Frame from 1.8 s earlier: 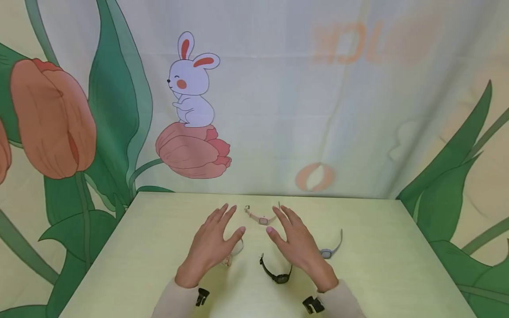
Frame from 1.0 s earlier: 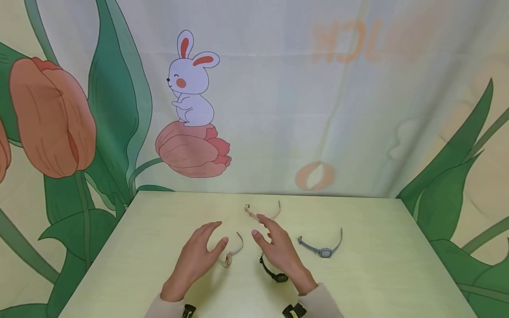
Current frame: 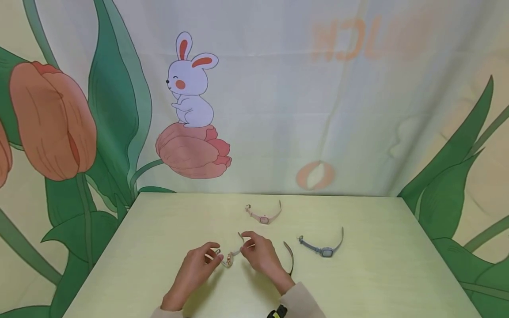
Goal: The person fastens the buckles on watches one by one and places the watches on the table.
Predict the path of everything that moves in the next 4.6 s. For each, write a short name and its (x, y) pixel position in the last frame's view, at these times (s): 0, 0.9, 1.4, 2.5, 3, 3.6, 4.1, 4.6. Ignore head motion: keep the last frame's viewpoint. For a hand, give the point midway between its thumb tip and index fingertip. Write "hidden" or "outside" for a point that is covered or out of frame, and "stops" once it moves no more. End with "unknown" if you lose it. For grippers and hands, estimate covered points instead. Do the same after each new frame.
white strap watch: (230, 260) (230, 260) (230, 260) (235, 252) (236, 245) (240, 240) (244, 239) (249, 239)
left hand: (220, 241) (222, 247) (222, 252) (223, 246) (223, 239) (226, 229) (226, 221) (233, 221)
right hand: (238, 232) (231, 241) (233, 243) (238, 237) (240, 231) (245, 220) (255, 213) (254, 218)

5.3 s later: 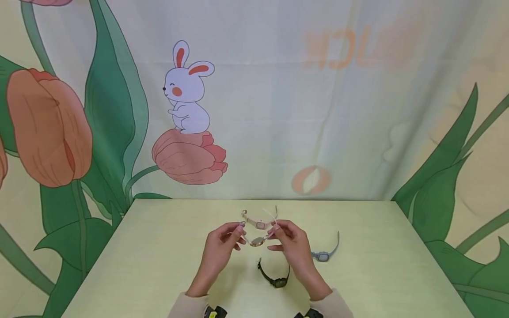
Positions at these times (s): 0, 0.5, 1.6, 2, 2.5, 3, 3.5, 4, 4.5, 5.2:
white strap watch: (257, 240) (264, 238) (271, 233) (271, 234) (271, 235) (271, 237) (270, 239) (271, 241) stops
left hand: (240, 219) (246, 217) (254, 215) (254, 213) (254, 211) (259, 213) (261, 215) (263, 218) (264, 218) (266, 222)
right hand: (264, 217) (270, 217) (274, 214) (275, 213) (276, 217) (273, 220) (272, 221) (271, 221) stops

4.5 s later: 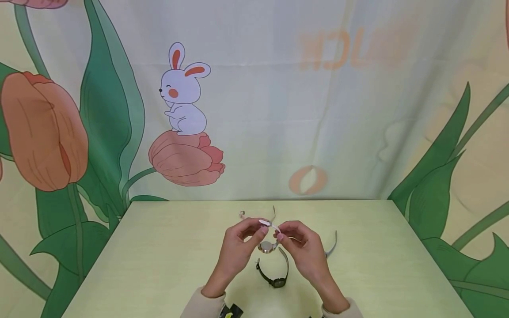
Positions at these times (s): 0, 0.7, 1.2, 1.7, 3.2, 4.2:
right hand: (269, 224) (267, 225) (268, 225) (268, 222) (268, 220) (278, 216)

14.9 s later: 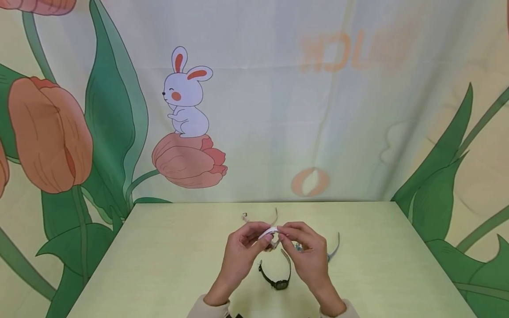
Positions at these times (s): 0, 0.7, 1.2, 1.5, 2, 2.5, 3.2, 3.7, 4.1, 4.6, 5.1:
left hand: (265, 223) (260, 224) (261, 226) (261, 227) (262, 226) (262, 228) (261, 228) (260, 227) (258, 226) (256, 225) (252, 225)

